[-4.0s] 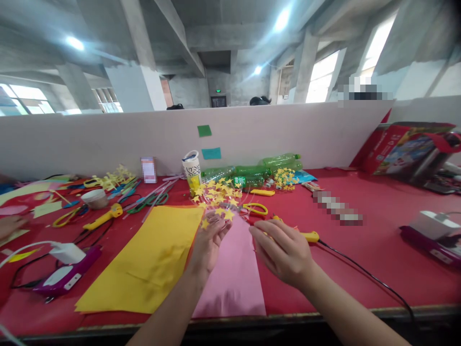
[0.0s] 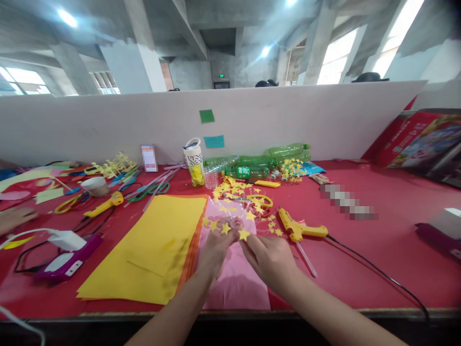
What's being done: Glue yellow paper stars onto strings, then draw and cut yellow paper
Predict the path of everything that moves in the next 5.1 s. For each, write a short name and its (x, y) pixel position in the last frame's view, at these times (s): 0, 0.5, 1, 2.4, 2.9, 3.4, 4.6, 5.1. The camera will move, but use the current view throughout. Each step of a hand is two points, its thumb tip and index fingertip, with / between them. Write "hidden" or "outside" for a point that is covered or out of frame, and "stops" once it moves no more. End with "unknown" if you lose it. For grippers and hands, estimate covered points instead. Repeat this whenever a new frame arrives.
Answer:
clear plastic strands with yellow paper stars: (232, 215) (233, 216) (228, 215) (236, 218) (235, 218) (227, 210) hidden (233, 231)
right hand: (244, 242)/(244, 247) (247, 242)/(247, 252) (247, 250)/(240, 240) (260, 224)/(255, 215) (259, 231)/(251, 220) (275, 211)/(269, 197) (245, 266)/(236, 262) (239, 287)/(228, 277)

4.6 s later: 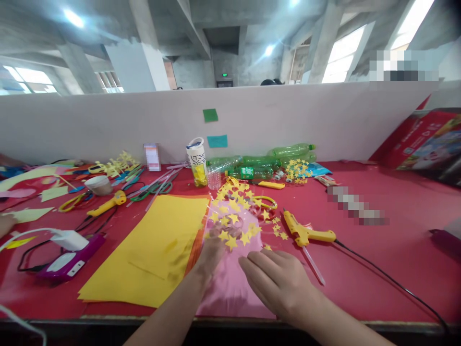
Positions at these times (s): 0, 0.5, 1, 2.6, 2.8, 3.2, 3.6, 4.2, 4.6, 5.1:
clear plastic strands with yellow paper stars: hidden (237, 234) (233, 216) (232, 211) (232, 215) (231, 211) (232, 213) (236, 214) (239, 215) (235, 216)
right hand: (250, 273)/(240, 268) (244, 295)/(233, 284) (251, 258)/(244, 255) (256, 250)/(247, 250) (257, 249)/(249, 252) (258, 257)/(245, 249) (265, 251)/(254, 245) (254, 240)/(250, 235) (254, 238)/(252, 232) (253, 248)/(242, 243)

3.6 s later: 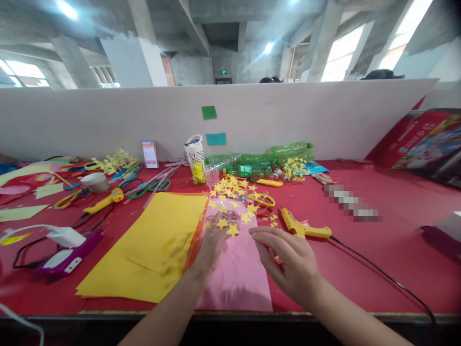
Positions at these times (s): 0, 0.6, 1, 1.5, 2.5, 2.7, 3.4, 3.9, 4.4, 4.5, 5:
left hand: (239, 225)/(234, 219) (244, 227)/(241, 221) (249, 231)/(245, 221) (245, 228)/(241, 221) (244, 228)/(242, 223) (243, 225)/(239, 221) (243, 225)/(243, 225) (244, 228)/(244, 225) (241, 223)/(241, 220) (241, 223)/(240, 219) (247, 231)/(244, 229)
right hand: (262, 246)/(251, 240) (252, 236)/(248, 231) (252, 233)/(250, 228) (250, 243)/(240, 239) (254, 244)/(248, 236) (255, 250)/(250, 239) (261, 240)/(254, 238) (261, 245)/(251, 241) (273, 248)/(263, 247) (262, 246)/(252, 243) (260, 241)/(250, 242)

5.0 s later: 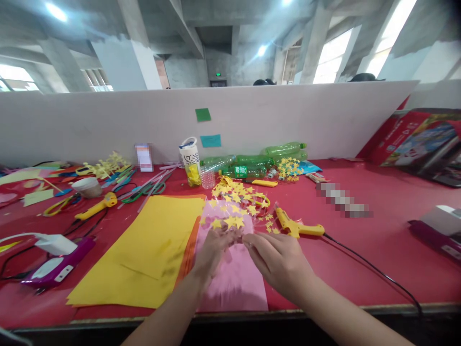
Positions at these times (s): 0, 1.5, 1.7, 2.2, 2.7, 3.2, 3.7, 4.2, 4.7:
right hand: (253, 241)/(244, 242) (246, 244)/(245, 253) (246, 244)/(243, 251) (250, 244)/(244, 239) (256, 237)/(250, 231) (257, 234)/(252, 233) (259, 231)/(253, 234) (256, 235)/(248, 232) (256, 236)/(249, 238)

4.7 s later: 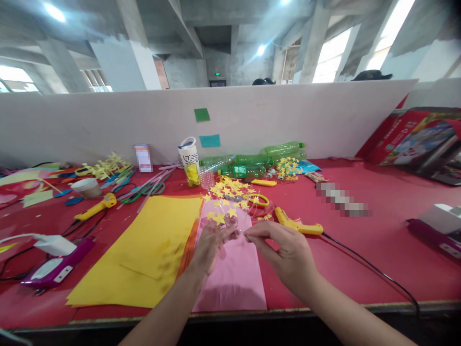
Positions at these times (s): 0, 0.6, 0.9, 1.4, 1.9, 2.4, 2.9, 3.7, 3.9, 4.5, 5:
right hand: (254, 235)/(247, 238) (254, 234)/(244, 228) (255, 234)/(247, 231) (260, 242)/(250, 236) (250, 241)/(241, 246) (253, 242)/(244, 234) (250, 244)/(241, 244) (252, 240)/(244, 238) (252, 241)/(244, 244) (250, 242)/(238, 233) (250, 241)/(242, 237)

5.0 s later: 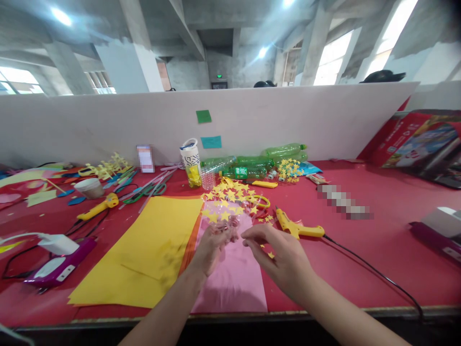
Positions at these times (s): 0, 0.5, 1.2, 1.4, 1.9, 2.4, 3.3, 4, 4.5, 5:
right hand: (252, 242)/(243, 238) (257, 243)/(246, 231) (258, 242)/(251, 247) (257, 239)/(251, 242) (249, 243)/(244, 237) (252, 240)/(244, 235) (252, 242)/(245, 241) (255, 241)/(243, 236) (257, 239)/(250, 224) (247, 237)/(240, 245)

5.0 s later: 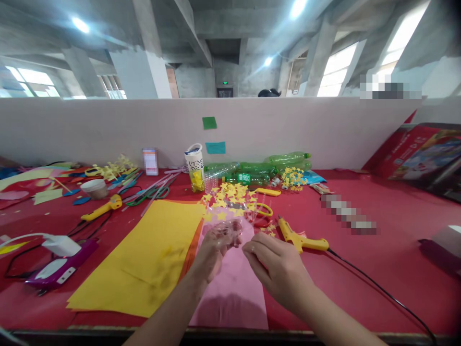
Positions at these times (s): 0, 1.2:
left hand: (239, 233)/(239, 228) (231, 226)/(231, 220)
right hand: (250, 250)/(243, 257) (271, 227)/(262, 223)

